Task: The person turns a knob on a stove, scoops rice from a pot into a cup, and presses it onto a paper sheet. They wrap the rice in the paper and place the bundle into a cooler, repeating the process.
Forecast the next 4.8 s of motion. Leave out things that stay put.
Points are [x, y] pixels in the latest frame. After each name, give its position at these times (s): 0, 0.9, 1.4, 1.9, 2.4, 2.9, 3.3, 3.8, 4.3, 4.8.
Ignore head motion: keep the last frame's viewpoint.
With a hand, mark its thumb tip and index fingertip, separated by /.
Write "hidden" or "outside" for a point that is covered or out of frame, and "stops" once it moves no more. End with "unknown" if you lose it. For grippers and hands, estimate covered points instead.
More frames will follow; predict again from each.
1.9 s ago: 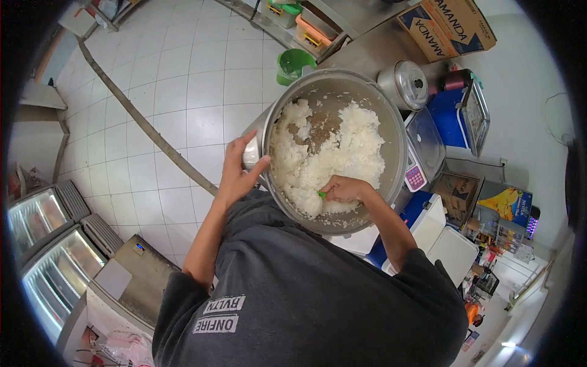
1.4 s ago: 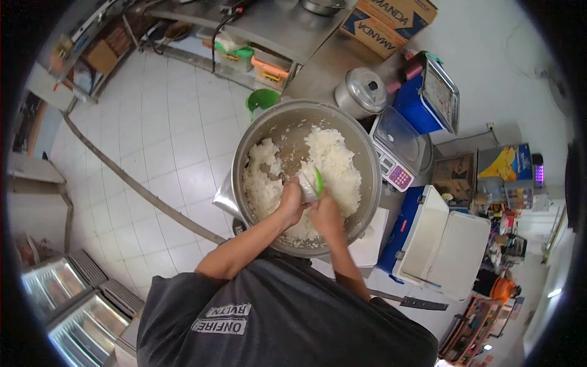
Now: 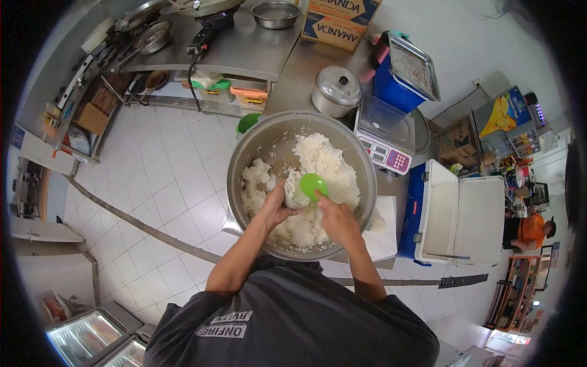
green rice paddle: [314, 187] [300, 194] [299, 199] [292, 198] stops
small white cup: [294, 193] [292, 190] [265, 186] [383, 233] [368, 176] stops
molded rice mound: [296, 187] [294, 184] [267, 185] [385, 231] [369, 174] stops
left hand: [287, 177]/[298, 177] [284, 175]/[297, 173] [255, 178]/[273, 168] [365, 232]/[374, 237] [376, 262]/[377, 255] [366, 257]/[367, 245] [372, 250]/[372, 243] [369, 247]/[371, 245] [378, 241]/[380, 231] [376, 242]/[380, 230]
right hand: [325, 210]/[320, 192] [318, 203]/[314, 196] [308, 217]/[321, 189] [378, 246]/[416, 221] [368, 182]/[386, 168] [388, 244]/[390, 240] [389, 243]/[388, 239] [391, 245]/[390, 242] [386, 213]/[385, 209] [380, 210]/[381, 206]

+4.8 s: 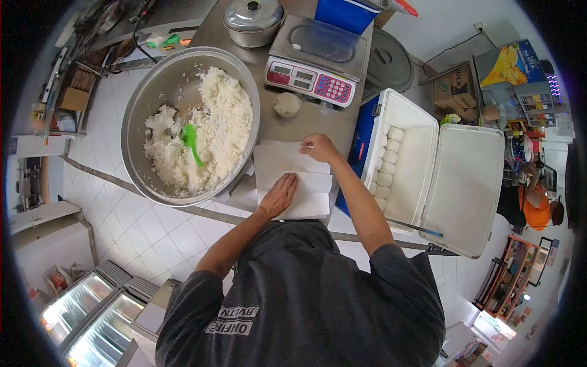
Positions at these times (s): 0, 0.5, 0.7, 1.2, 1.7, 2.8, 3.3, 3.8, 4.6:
small white cup: [286, 106] [286, 106] [286, 106] [286, 106] [286, 106] [286, 106] [286, 106] [286, 106] [294, 116]
white wrapping paper sheet: [293, 169] [295, 183] [295, 184] [296, 176] [292, 179] [391, 127] [378, 121] [376, 122] hidden
molded rice mound: hidden hidden [295, 180] [296, 177] [292, 179] [392, 127] [378, 121] [376, 122] hidden
left hand: [290, 191]/[296, 176] [289, 201]/[294, 189] [285, 190]/[289, 179] [277, 167]/[276, 162] [285, 188]/[282, 170] [356, 197]/[349, 187] [317, 215]/[310, 214] [313, 205]/[306, 203] [268, 173]/[270, 172]
right hand: [300, 151]/[305, 146] [304, 190]/[303, 182] [305, 190]/[305, 182] [314, 172]/[317, 165] [286, 185]/[304, 171] [389, 128]/[393, 120] [378, 116]/[379, 114] [385, 119]/[382, 116] [280, 124]/[311, 105]

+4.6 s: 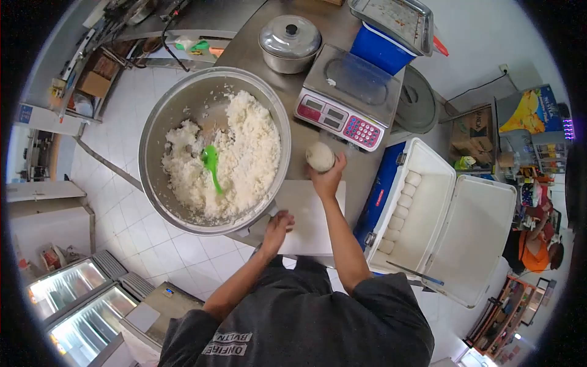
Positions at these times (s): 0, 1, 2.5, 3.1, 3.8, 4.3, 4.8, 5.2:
green rice paddle: [211, 162] [211, 162] [181, 119] [197, 169] [192, 189] [212, 194] [216, 192] [197, 145]
small white cup: [320, 157] [293, 250] [147, 186] [147, 184] [150, 182] [148, 183] [129, 178] [192, 152]
molded rice mound: [319, 154] [313, 214] stops
left hand: [287, 212]/[289, 209] [301, 253]/[293, 237] [142, 182]/[144, 174] [146, 181]/[145, 170] [146, 181]/[146, 169] [145, 182]/[144, 169] [111, 170]/[124, 161] [175, 141]/[187, 138]
right hand: [306, 164]/[340, 149] [337, 290]/[351, 279] [182, 120]/[187, 113] [206, 180]/[201, 164] [191, 187]/[197, 186] [212, 191]/[212, 194] [213, 192]/[214, 195] [190, 161]/[199, 147]

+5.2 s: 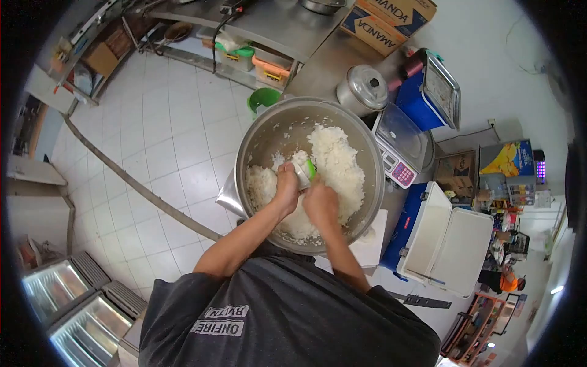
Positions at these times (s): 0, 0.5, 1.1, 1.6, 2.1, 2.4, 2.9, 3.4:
green rice paddle: [311, 170] [305, 175] [309, 170] [301, 175] [315, 173] [322, 158] [310, 171] hidden
small white cup: [299, 175] [296, 172] [296, 173] [290, 180] [294, 180] [298, 178] [287, 173] [313, 210]
left hand: [288, 161]/[297, 160] [289, 159]/[296, 161] [291, 156]/[301, 156] [286, 157]/[297, 158] [288, 159]/[299, 160] [291, 156]/[302, 158] [278, 153]/[293, 154] [297, 186]/[317, 187]
right hand: [314, 186]/[318, 173] [308, 191]/[314, 179] [307, 189]/[308, 176] [310, 187]/[307, 177] [320, 188]/[317, 181] [331, 175]/[326, 168] [322, 189]/[316, 185] [300, 229]/[351, 194]

